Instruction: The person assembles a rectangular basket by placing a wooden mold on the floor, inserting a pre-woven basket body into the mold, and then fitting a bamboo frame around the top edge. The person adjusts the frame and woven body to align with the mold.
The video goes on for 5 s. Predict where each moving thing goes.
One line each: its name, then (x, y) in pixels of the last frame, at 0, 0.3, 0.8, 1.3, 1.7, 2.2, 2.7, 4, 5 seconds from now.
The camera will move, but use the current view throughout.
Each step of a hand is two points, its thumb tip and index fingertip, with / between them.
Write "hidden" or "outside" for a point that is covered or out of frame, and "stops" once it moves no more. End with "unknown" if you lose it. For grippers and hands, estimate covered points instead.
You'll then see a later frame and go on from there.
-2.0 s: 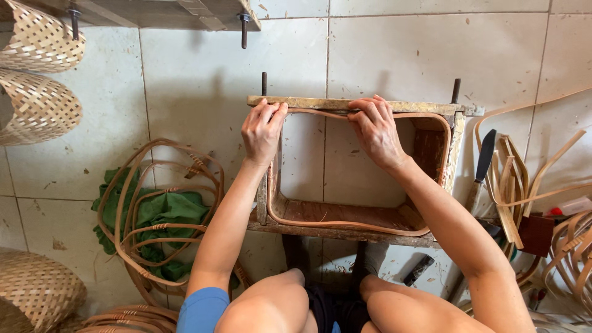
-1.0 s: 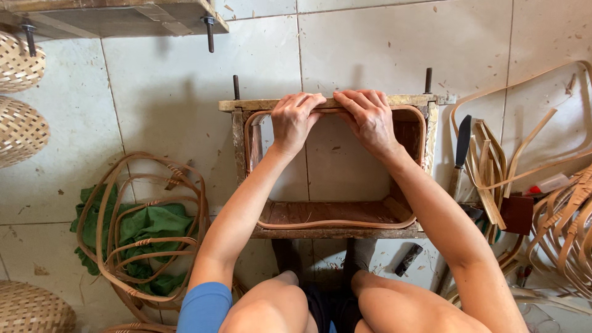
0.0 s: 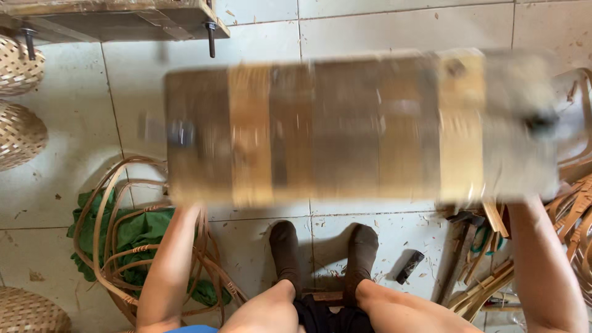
rectangular wooden mold: (361, 130) (337, 131) (345, 143) (324, 171) (324, 171) (324, 171) (324, 171) (324, 171) (315, 187)
rectangular bamboo rim frame: (333, 157) (331, 146) (322, 150) (322, 150) (322, 150) (322, 150) (322, 150) (322, 150) (314, 166)
rectangular bamboo rim frame: (148, 231) (148, 231) (148, 231) (142, 222) (303, 112) (355, 141) (340, 139) (328, 143) (321, 166)
left hand: (218, 163)/(216, 157) (226, 147)/(226, 140) (209, 193)/(203, 180) (187, 260)/(184, 252) (282, 249)/(270, 240) (245, 195)/(233, 180) (276, 228)/(260, 205) (271, 231)/(259, 216) (273, 238)/(258, 221)
right hand: (495, 141)/(488, 137) (464, 144)/(454, 139) (442, 153)/(445, 143) (468, 154)/(475, 140) (356, 222)/(345, 186) (338, 221)/(322, 207) (327, 219)/(314, 207) (412, 192)/(429, 161) (376, 238)/(398, 217)

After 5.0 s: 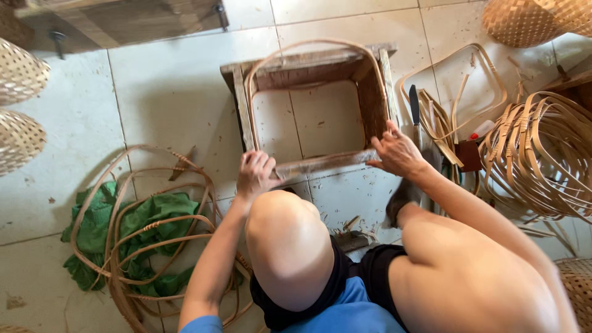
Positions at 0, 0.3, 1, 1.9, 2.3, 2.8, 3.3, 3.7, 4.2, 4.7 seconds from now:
rectangular bamboo rim frame: (316, 106) (315, 119) (316, 123) (322, 130) (314, 133) (311, 135) (310, 134) (309, 137) (300, 146) (291, 141)
left hand: (284, 181)/(271, 164) (289, 194)/(273, 182) (285, 196)/(275, 180) (251, 105)/(245, 103) (314, 93)/(310, 88) (316, 96)/(310, 90) (314, 98)/(308, 92) (315, 98)/(311, 74) (294, 106)/(274, 95) (302, 125)/(297, 92)
right hand: (368, 164)/(380, 143) (367, 178)/(381, 160) (312, 66)/(303, 53) (323, 93)/(309, 83) (359, 81)/(367, 50) (376, 84)/(375, 54) (419, 162)/(399, 144) (370, 183)/(364, 165) (288, 197)/(285, 188) (309, 207)/(298, 182)

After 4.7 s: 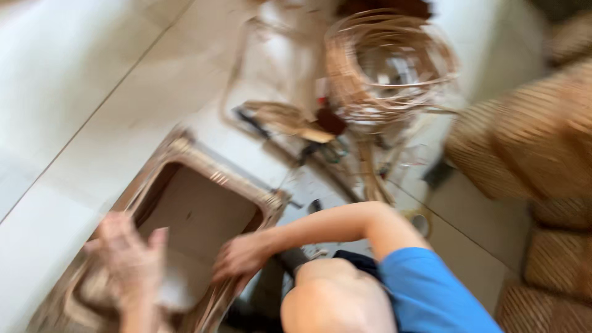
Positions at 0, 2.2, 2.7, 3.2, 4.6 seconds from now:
rectangular bamboo rim frame: (171, 248) (162, 205) stops
left hand: (163, 233)/(123, 214) outside outside (186, 222)/(190, 204) (133, 204)/(128, 192)

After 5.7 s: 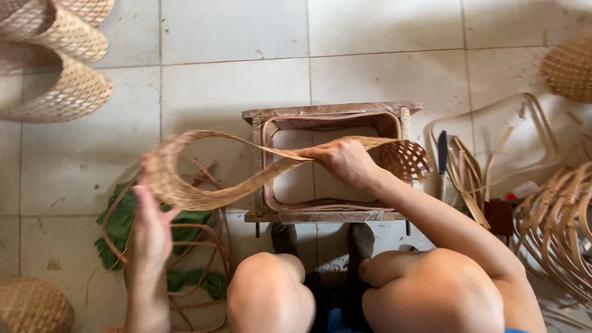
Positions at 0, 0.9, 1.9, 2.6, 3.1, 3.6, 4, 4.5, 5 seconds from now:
woven bamboo basket body: (287, 165) (347, 163) (334, 169) (334, 165) (329, 164) (330, 164) (334, 164) (333, 168) (336, 164)
left hand: (136, 190)/(145, 160) (269, 176)/(258, 149) (288, 158)/(266, 150) (312, 166)/(313, 162) (316, 168)/(316, 165) (321, 165)/(323, 155) (333, 192)/(333, 177) (271, 133)/(264, 109) (283, 148)/(276, 128)
right hand: (314, 159)/(298, 149) (360, 164)/(341, 154) (325, 170)/(327, 174) (344, 163)/(339, 145) (392, 176)/(396, 168) (391, 167)/(393, 158) (372, 165)/(383, 144) (327, 150)/(320, 141) (327, 165)/(325, 153)

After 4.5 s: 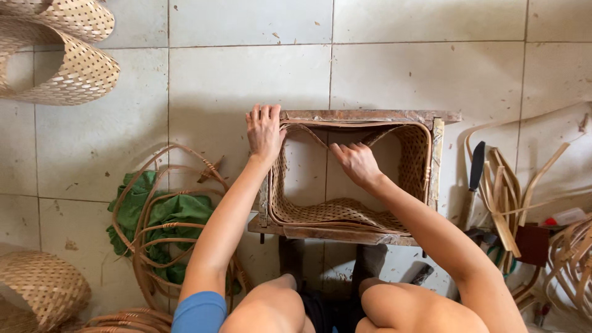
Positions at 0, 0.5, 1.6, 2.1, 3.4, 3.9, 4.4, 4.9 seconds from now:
woven bamboo basket body: (350, 176) (352, 177) (339, 181) (341, 177) (341, 180) (346, 178) (344, 180) (352, 177)
left hand: (284, 131)/(277, 105) (295, 153)/(289, 130) (342, 230)/(346, 209) (343, 218)/(346, 197) (361, 156)/(358, 108) (361, 134)/(354, 110) (360, 139)/(354, 109) (358, 142)/(351, 108)
right hand: (344, 155)/(337, 144) (342, 178)/(341, 163) (351, 227)/(347, 219) (350, 223)/(349, 211) (343, 196)/(342, 179) (328, 146)/(329, 139) (329, 153)/(333, 152) (364, 135)/(357, 122)

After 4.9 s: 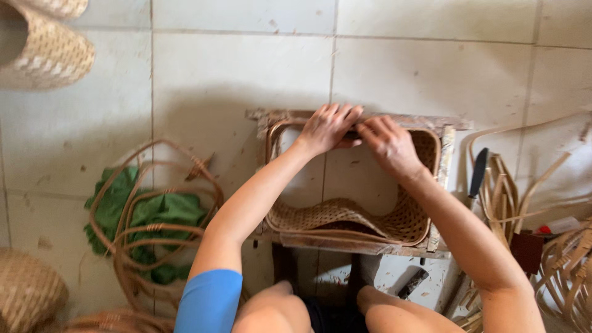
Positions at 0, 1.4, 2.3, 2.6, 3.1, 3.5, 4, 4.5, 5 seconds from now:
woven bamboo basket body: (353, 181) (352, 185) (346, 184) (340, 185) (338, 185) (338, 182) (332, 173) (332, 178) (328, 179)
left hand: (360, 145)/(356, 108) (345, 187)/(354, 142) (336, 243)/(337, 234) (331, 244)/(333, 236) (329, 239)/(331, 232) (325, 243)/(329, 225) (329, 234)/(334, 220) (323, 242)/(338, 224) (324, 247)/(337, 227)
right hand: (368, 138)/(362, 125) (322, 193)/(315, 180) (336, 225)/(329, 216) (350, 251)/(341, 234) (350, 249)/(339, 233) (347, 253)/(341, 235) (322, 222)/(320, 213) (322, 225)/(316, 213) (318, 226)/(314, 213)

